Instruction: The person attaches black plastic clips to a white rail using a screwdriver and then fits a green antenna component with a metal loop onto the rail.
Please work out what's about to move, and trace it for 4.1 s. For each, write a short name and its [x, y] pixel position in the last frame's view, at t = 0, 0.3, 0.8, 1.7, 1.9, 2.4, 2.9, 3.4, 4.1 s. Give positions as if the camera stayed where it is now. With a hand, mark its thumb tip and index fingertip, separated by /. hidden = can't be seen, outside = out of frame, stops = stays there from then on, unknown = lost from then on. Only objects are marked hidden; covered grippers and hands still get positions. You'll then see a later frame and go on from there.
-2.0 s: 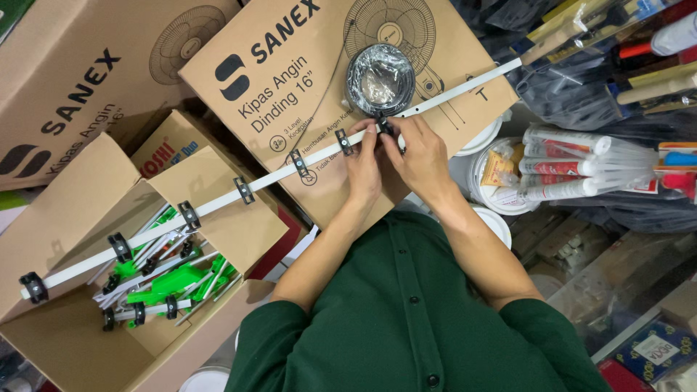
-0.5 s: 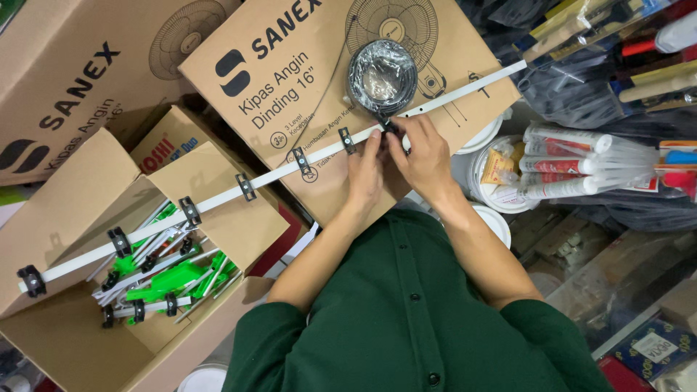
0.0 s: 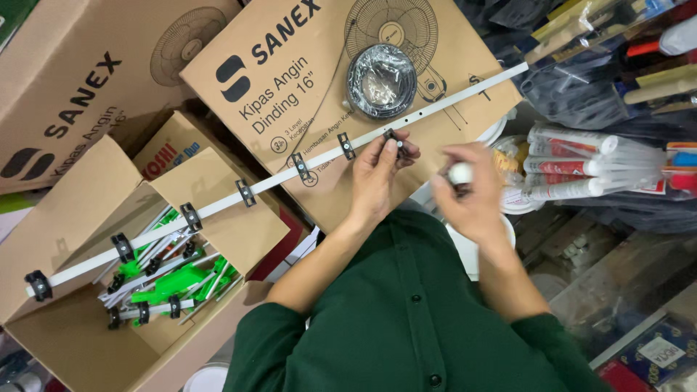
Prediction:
stars-and-stripes screwdriver: [457, 177] [531, 189] [486, 179] [463, 152] [460, 147] [471, 147] stops
left hand: [392, 142]/[406, 134] [388, 137]/[405, 130] [396, 142]/[412, 135] [384, 154]/[397, 145] [381, 152]/[394, 146] [387, 155]/[397, 155] stops
right hand: [434, 178]/[447, 151] [551, 205]/[606, 198] [505, 207]/[553, 202] [485, 169]/[493, 145] [485, 160]/[499, 136] [500, 143]/[514, 129] [500, 139]/[513, 129] [499, 154]/[519, 126] [501, 135]/[512, 135]

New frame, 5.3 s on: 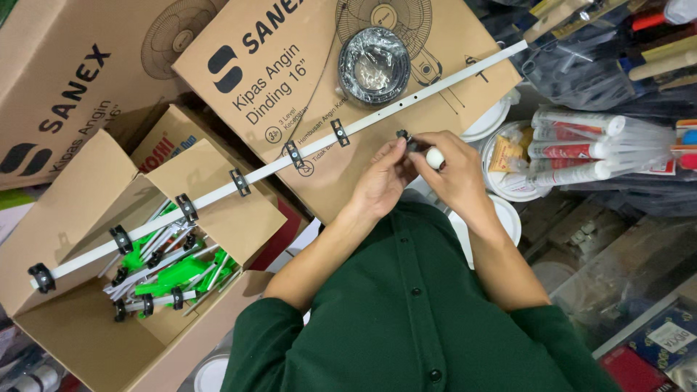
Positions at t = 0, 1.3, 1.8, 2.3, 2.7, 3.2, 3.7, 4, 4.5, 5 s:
stars-and-stripes screwdriver: [432, 158] [408, 127] [403, 128] [398, 130] [395, 130] [396, 132] [394, 131] [400, 134] [400, 135] [491, 114]
black plastic clip: [406, 140] [384, 111] [383, 113] [380, 114] [379, 114] [381, 117] [383, 118] [384, 120] stops
left hand: [398, 143]/[405, 145] [374, 137]/[382, 124] [369, 132]/[368, 111] [370, 130]/[372, 113] [370, 128]/[372, 112] [371, 123]/[374, 114] [375, 116]/[379, 108] [375, 115]/[376, 106] [376, 119]/[378, 108] [376, 122]/[384, 116]
right hand: [415, 156]/[418, 136] [387, 121]/[395, 113] [384, 121]/[391, 112] [380, 125]/[388, 115] [380, 128]/[383, 116] [382, 131]/[383, 115] [381, 132]/[382, 117] [383, 137]/[384, 117] [384, 134]/[389, 121] [511, 99]/[541, 86]

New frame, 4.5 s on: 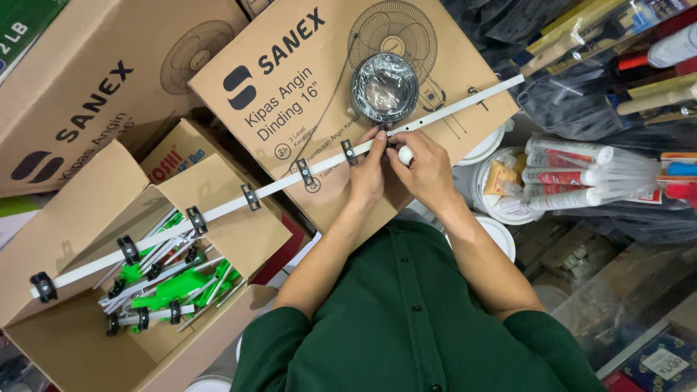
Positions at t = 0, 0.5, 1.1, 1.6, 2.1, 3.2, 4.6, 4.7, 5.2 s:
stars-and-stripes screwdriver: [404, 154] [493, 137] [453, 133] [442, 131] [424, 124] [426, 114] [432, 112] stops
black plastic clip: [389, 139] [387, 144] [392, 148] stops
left hand: [379, 137]/[381, 127] [379, 141]/[387, 136] [386, 145]/[393, 140] [387, 144]/[392, 140] [388, 146]/[393, 142] [392, 149]/[398, 141] [390, 149]/[395, 131] stops
right hand: [389, 152]/[394, 139] [511, 124]/[539, 114] [480, 121]/[502, 113] [459, 120]/[478, 104] [419, 123]/[435, 89] [432, 115]/[440, 75] [445, 119]/[447, 70] [443, 119]/[441, 73] [427, 102]/[459, 75]

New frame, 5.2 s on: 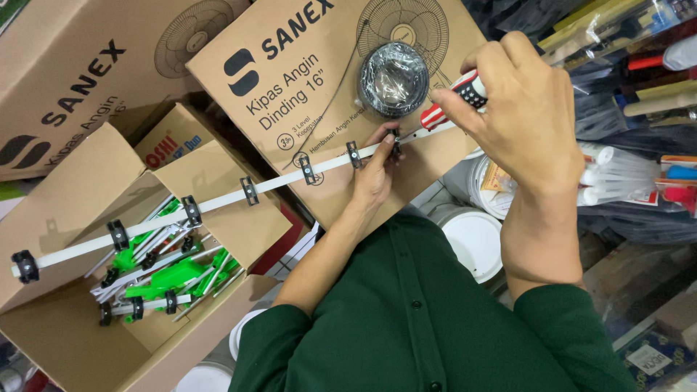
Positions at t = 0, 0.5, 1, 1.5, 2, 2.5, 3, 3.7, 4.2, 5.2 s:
stars-and-stripes screwdriver: [444, 109] [441, 107] [450, 117] [444, 113] [410, 89] [416, 104] [421, 112] [418, 108] stops
long white rail with black clips: [278, 181] [278, 180] [277, 184] [271, 183] [266, 178] stops
left hand: [389, 138]/[395, 127] [389, 137]/[395, 125] [388, 140]/[394, 129] [384, 141]/[388, 130] [376, 133]/[382, 123] stops
right hand: [437, 96]/[472, 69] [444, 111]/[462, 75] [451, 109]/[491, 80] [449, 121]/[474, 84] [418, 97]/[432, 60] [427, 108]/[437, 72] [426, 114]/[451, 85] [413, 87]/[456, 71] [428, 89]/[453, 63] [426, 108]/[449, 69]

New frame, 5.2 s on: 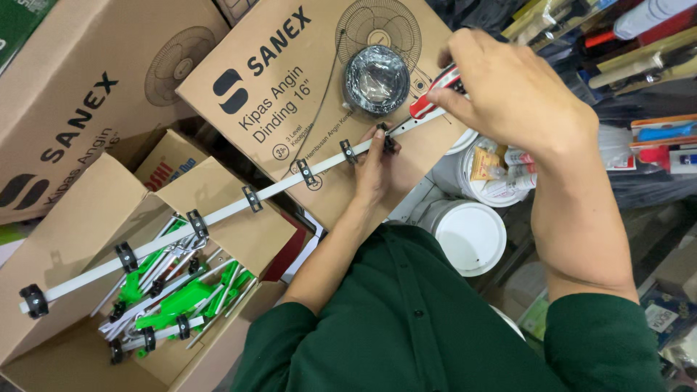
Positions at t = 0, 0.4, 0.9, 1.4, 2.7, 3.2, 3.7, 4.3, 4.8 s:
right hand: [433, 100]/[449, 61] [428, 105]/[446, 69] [434, 116]/[435, 75] [428, 78]/[459, 57] [433, 113]/[439, 86] [430, 92]/[447, 63] [424, 95]/[454, 77] [432, 99]/[441, 83] [450, 104]/[445, 73]

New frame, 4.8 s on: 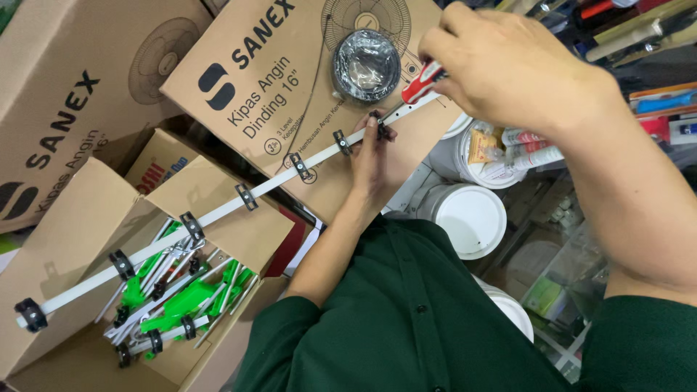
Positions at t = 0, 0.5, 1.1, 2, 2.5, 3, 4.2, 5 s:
stars-and-stripes screwdriver: [419, 85] [422, 89] [411, 86] [408, 90] [406, 91] [405, 90] [419, 86] [409, 93]
right hand: [445, 86]/[437, 52] [433, 73]/[451, 45] [410, 61]/[442, 41] [432, 96]/[421, 56] [406, 79]/[438, 47] [428, 91]/[411, 59] [431, 78]/[448, 38] [428, 102]/[425, 58]

